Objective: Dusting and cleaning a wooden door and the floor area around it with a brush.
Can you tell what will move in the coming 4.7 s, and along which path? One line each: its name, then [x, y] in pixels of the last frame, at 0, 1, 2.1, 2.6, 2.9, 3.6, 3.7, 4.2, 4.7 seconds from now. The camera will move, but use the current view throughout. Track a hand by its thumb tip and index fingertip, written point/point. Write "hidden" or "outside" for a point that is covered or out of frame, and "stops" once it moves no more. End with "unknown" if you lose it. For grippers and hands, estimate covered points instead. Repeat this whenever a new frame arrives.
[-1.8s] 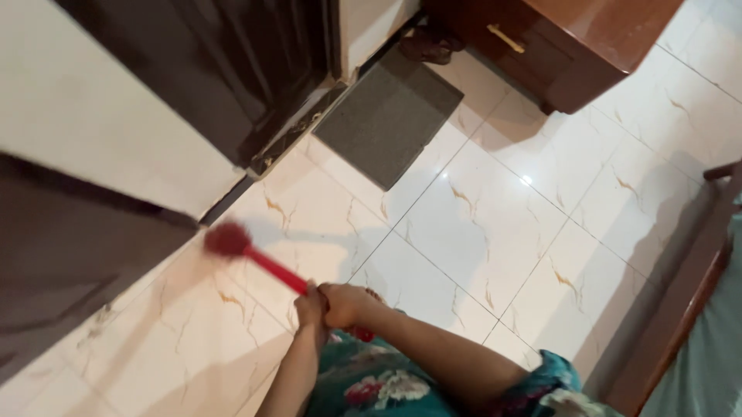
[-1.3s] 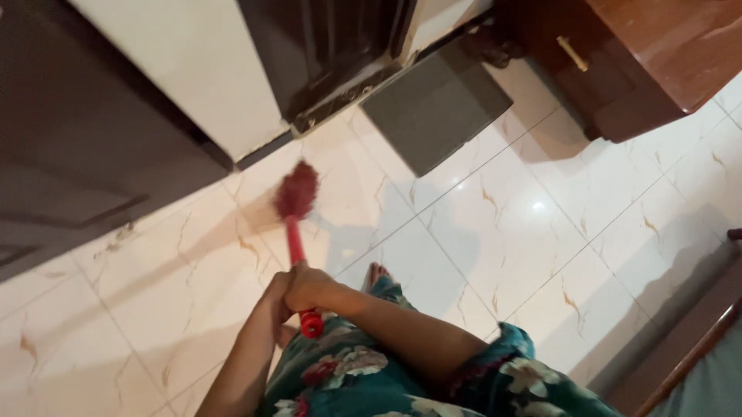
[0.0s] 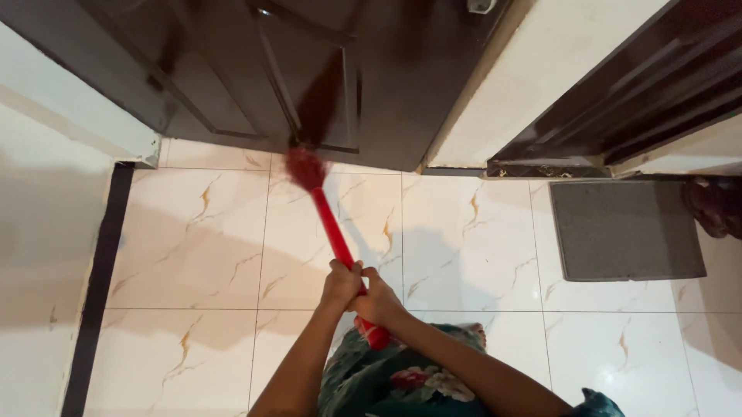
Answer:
red hand broom: [332, 232] [313, 221] [322, 217] [286, 296] [270, 252] [237, 266] [254, 265] [268, 215] [267, 253]
left hand: [360, 263]/[339, 268] [351, 249]/[342, 263] [352, 232]/[351, 250] [309, 279]/[327, 281] [307, 268]/[312, 269] [291, 271]/[293, 281] [315, 278]/[304, 279] [295, 242]/[298, 254] [320, 267]/[325, 277]
right hand: [347, 307]/[359, 279] [359, 288]/[356, 256] [365, 267]/[359, 234] [327, 308]/[312, 289] [293, 291]/[297, 266] [283, 294]/[284, 275] [292, 291]/[291, 276] [279, 278]/[291, 248] [296, 294]/[304, 278]

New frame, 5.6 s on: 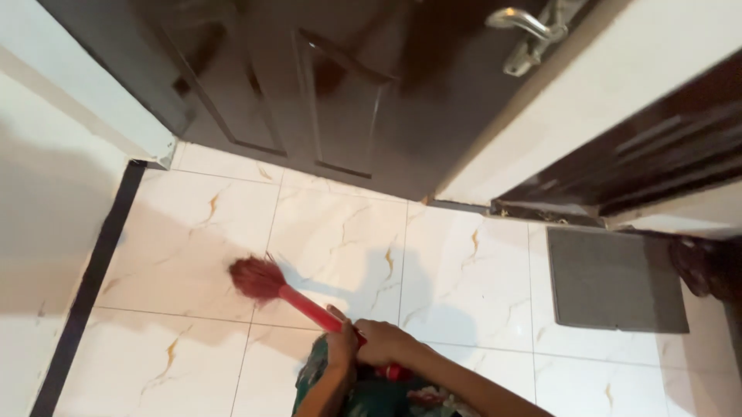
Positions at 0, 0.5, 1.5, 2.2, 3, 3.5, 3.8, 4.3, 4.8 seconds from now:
red hand broom: [307, 308] [379, 304] [263, 292] [341, 371] [349, 372] outside [244, 399] [239, 342] [226, 279]
left hand: [350, 322]/[357, 336] [392, 331]/[377, 336] [266, 327]/[261, 325] [324, 406]/[320, 394] [344, 413]/[321, 402] outside outside [232, 383]/[222, 370] [239, 315]/[233, 326]
right hand: [355, 362]/[357, 340] [383, 373]/[401, 353] [212, 358]/[250, 340] outside/[307, 416] outside outside outside [154, 402]/[190, 394] [195, 359]/[236, 332]

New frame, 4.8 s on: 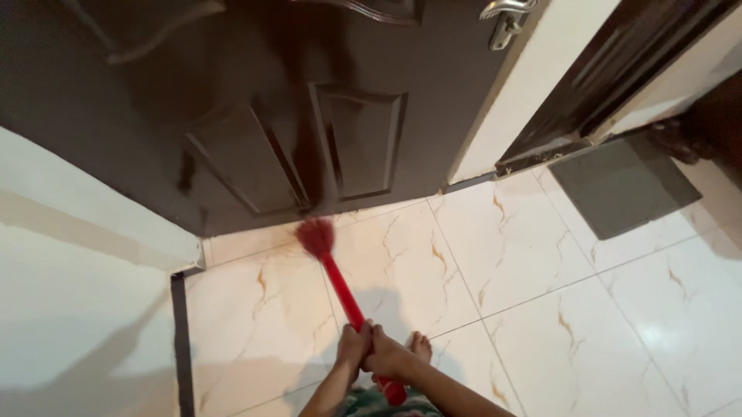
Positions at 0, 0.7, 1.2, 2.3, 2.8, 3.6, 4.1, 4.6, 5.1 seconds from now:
red hand broom: [345, 297] [382, 289] [426, 242] [462, 257] [434, 257] [303, 293] [219, 346] [272, 306] [277, 305]
left hand: [370, 322]/[367, 336] [405, 301]/[412, 308] [440, 252]/[450, 259] [467, 282]/[461, 295] [443, 290]/[429, 296] [318, 331]/[308, 334] [260, 357]/[267, 373] [291, 326]/[295, 339] [304, 322]/[307, 335]
right hand: [365, 367]/[379, 334] [414, 329]/[414, 322] [467, 282]/[465, 277] [457, 288]/[463, 296] [417, 321]/[431, 312] [290, 358]/[310, 340] [241, 398]/[257, 373] [266, 357]/[285, 341] [300, 363]/[308, 333]

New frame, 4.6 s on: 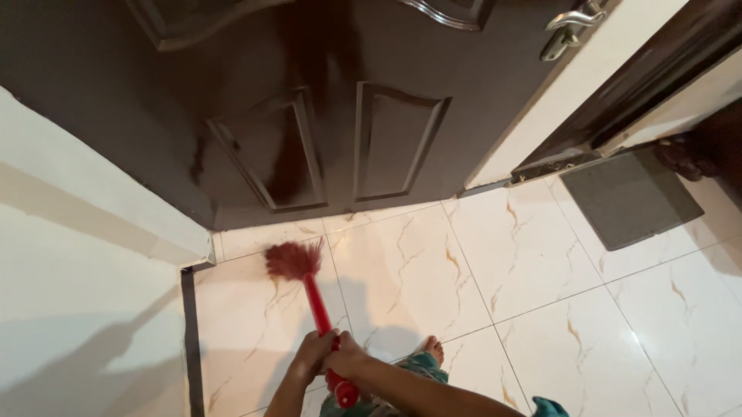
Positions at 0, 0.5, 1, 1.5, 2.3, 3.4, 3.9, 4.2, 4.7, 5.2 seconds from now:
red hand broom: [318, 310] [324, 310] [420, 284] [413, 269] [446, 275] [420, 318] [410, 314] [412, 315] [436, 299] [463, 303]
left hand: [335, 331]/[338, 344] [350, 327]/[350, 340] [432, 301]/[438, 312] [416, 277]/[426, 288] [446, 297]/[447, 292] [426, 329]/[433, 340] [421, 327]/[430, 335] [426, 324]/[436, 333] [448, 306]/[461, 316] [482, 300]/[491, 301]
right hand: [319, 363]/[333, 346] [353, 369]/[355, 338] [444, 326]/[443, 318] [465, 303]/[456, 294] [490, 324]/[476, 307] [439, 364]/[442, 345] [432, 366]/[435, 335] [439, 361]/[442, 335] [481, 347]/[470, 316] [519, 326]/[505, 312]

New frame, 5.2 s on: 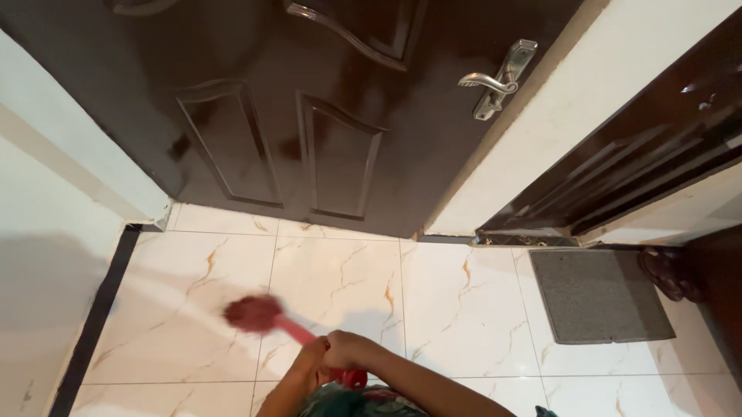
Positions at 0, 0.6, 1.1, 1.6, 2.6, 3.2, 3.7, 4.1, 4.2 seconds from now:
red hand broom: [296, 332] [309, 295] [237, 325] [203, 320] [231, 307] [231, 310] [287, 302] [237, 377] [264, 393]
left hand: [325, 338]/[336, 344] [327, 311]/[334, 324] [264, 333]/[278, 341] [235, 327]/[244, 342] [253, 323]/[252, 338] [264, 326]/[268, 344] [301, 321]/[297, 332] [293, 363]/[295, 380] [319, 374]/[311, 375]
right hand: [324, 372]/[327, 355] [325, 354]/[335, 324] [247, 371]/[259, 349] [197, 370]/[222, 345] [193, 357]/[212, 351] [231, 360]/[251, 341] [281, 359]/[306, 335] [306, 398]/[293, 382] [319, 405]/[311, 392]

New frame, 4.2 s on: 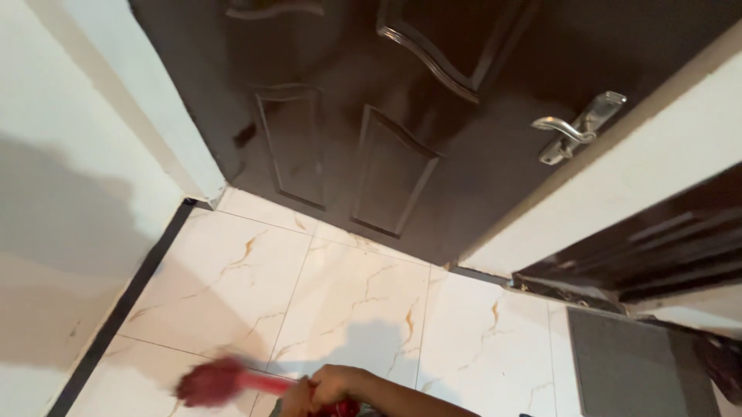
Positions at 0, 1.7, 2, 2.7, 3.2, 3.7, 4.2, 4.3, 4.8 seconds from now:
red hand broom: [262, 383] hidden [205, 285] [245, 302] [290, 346] [371, 362] [424, 406] [409, 398] [362, 326]

